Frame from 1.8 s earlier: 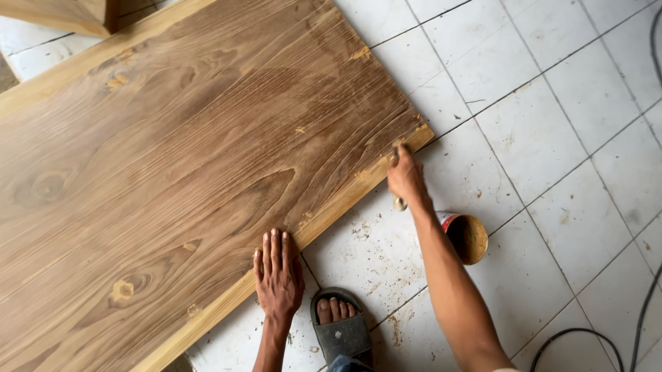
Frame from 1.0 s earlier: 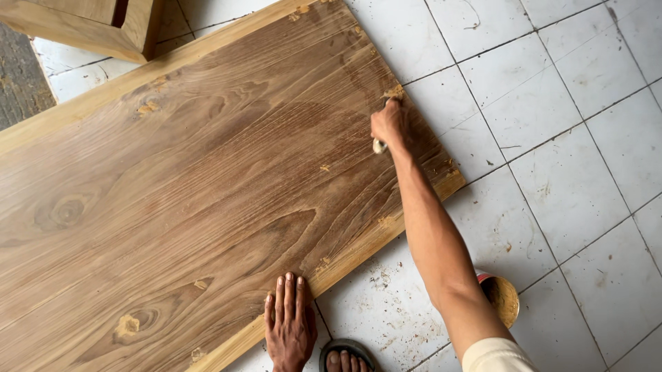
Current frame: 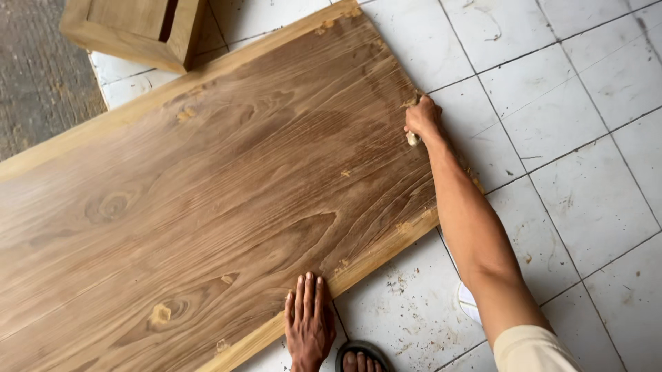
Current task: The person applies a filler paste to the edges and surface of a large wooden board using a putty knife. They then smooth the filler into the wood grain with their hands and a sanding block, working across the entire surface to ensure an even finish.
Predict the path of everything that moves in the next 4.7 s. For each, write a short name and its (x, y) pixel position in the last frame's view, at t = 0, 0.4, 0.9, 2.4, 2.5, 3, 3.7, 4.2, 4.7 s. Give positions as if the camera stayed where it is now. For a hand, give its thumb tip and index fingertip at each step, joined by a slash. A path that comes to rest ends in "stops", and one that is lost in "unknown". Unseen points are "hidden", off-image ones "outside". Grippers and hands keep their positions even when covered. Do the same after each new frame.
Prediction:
putty knife with pale handle: (414, 121) (433, 129) (432, 116) (433, 110) (441, 115) (457, 214) (435, 217) (400, 239) (377, 252)
left hand: (325, 304)/(319, 277) (325, 308)/(318, 277) (325, 307)/(319, 276) (325, 307)/(319, 277) (325, 308)/(318, 277) (410, 297)/(398, 298) (272, 322)/(265, 301) (230, 336)/(225, 318) outside
right hand: (416, 108)/(414, 105) (424, 122)/(443, 92) (431, 114)/(432, 94) (424, 112)/(431, 106) (425, 116)/(428, 107) (444, 220)/(453, 218) (407, 226)/(427, 221) (373, 249)/(391, 236) (348, 266)/(367, 250)

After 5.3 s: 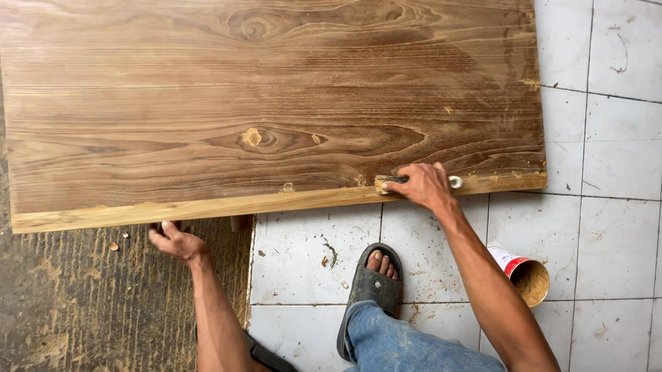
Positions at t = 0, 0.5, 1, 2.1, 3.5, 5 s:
putty knife with pale handle: (412, 183) (362, 189) (313, 186) (406, 169) (362, 131) (297, 131)
left hand: (160, 225)/(144, 228) (164, 224)/(157, 225) (168, 221)/(163, 218) (133, 211)/(144, 220) (337, 212)/(330, 187) (336, 214)/(330, 188)
right hand: (385, 185)/(399, 181) (337, 193)/(353, 189) (287, 196)/(303, 191) (397, 164)/(414, 183) (338, 138)/(356, 144) (268, 133)/(283, 140)

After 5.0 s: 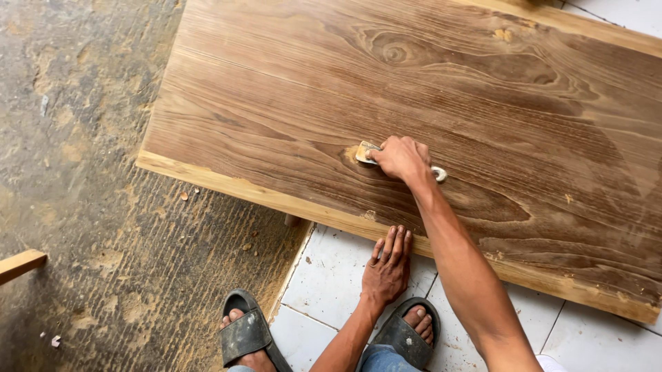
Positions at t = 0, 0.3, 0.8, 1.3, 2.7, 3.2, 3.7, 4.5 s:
putty knife with pale handle: (395, 161) (364, 167) (430, 277) (289, 208) (196, 176) hidden hidden hidden
folded piece of sandpaper: hidden hidden hidden hidden hidden hidden (336, 236) (445, 274)
left hand: (406, 259)/(410, 232) (400, 262)/(403, 234) (181, 193)/(183, 198) (256, 220)/(252, 196) (273, 232)/(270, 208) (293, 209)/(285, 202) (334, 253)/(337, 253) (437, 304)/(452, 266)
right hand: (367, 154)/(377, 164) (341, 164)/(354, 178) (410, 287)/(422, 256) (280, 230)/(268, 212) (199, 191)/(182, 172) unknown

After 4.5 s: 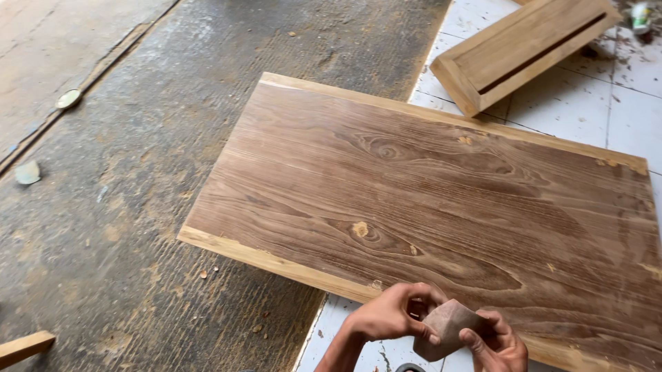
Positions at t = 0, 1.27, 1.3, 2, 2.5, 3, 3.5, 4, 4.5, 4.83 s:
folded piece of sandpaper: (447, 329) (477, 313) (456, 310) (620, 350) (647, 357) (627, 362) outside (527, 324) (579, 349) (584, 356)
left hand: (438, 343)/(448, 312) (404, 254)/(402, 231) (400, 251)/(399, 228) (431, 289)/(432, 258) (481, 338)/(494, 300) (489, 338)/(499, 300) (486, 340)/(497, 299) (484, 318)/(484, 289) (456, 308)/(466, 286) (448, 307)/(456, 285)
right hand: (464, 334)/(478, 318) (442, 321)/(464, 297) (412, 317)/(433, 292) (598, 334)/(627, 345) (629, 335)/(657, 345) (591, 346)/(630, 356) (651, 350)/outside (490, 330)/(516, 311) (560, 345)/(570, 333) (556, 354)/(572, 343)

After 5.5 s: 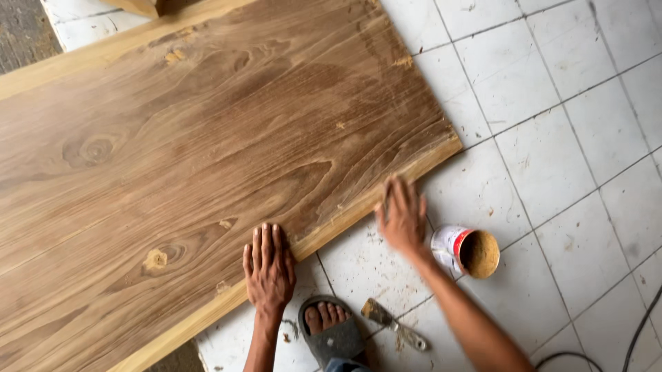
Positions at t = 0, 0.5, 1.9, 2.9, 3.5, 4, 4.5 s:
folded piece of sandpaper: (396, 190) (426, 161) (365, 198) (311, 233) (374, 206) (341, 232) (290, 263)
left hand: (287, 251)/(276, 227) (286, 250)/(277, 226) (283, 255)/(273, 231) (270, 260)/(255, 237) (264, 265)/(255, 241) (218, 281)/(203, 264) (216, 283)/(202, 264)
right hand: (378, 204)/(390, 177) (401, 165)/(420, 147) (349, 216)/(350, 189) (299, 260)/(299, 234) (367, 221)/(370, 193) (333, 251)/(329, 227) (293, 286)/(278, 265)

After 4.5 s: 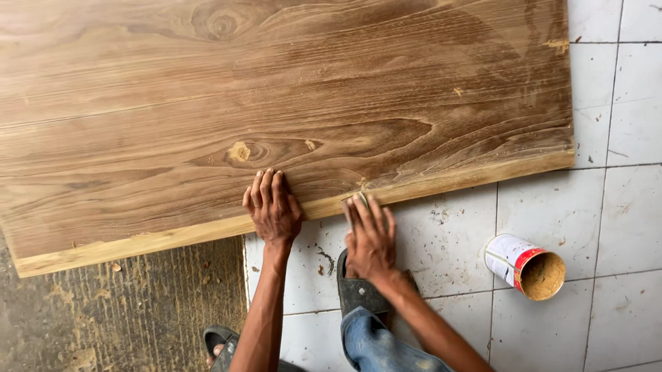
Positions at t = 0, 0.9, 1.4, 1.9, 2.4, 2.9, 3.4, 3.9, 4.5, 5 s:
folded piece of sandpaper: (358, 207) (400, 188) (379, 187) (321, 204) (383, 187) (375, 201) (300, 206) (218, 212) (322, 218) (252, 216)
left hand: (285, 195)/(281, 173) (284, 195)/(279, 173) (284, 195)/(279, 174) (284, 196)/(279, 174) (284, 196)/(277, 174) (275, 192)/(275, 177) (312, 229)/(311, 210) (239, 221)/(209, 206) (351, 236)/(323, 214) (284, 225)/(256, 202)
right hand: (353, 228)/(347, 203) (388, 208)/(384, 178) (356, 210)/(363, 180) (316, 230)/(311, 204) (367, 210)/(363, 181) (363, 223)/(362, 189) (307, 240)/(293, 206) (362, 181)/(361, 154) (364, 178)/(362, 157) (370, 175)/(366, 158)

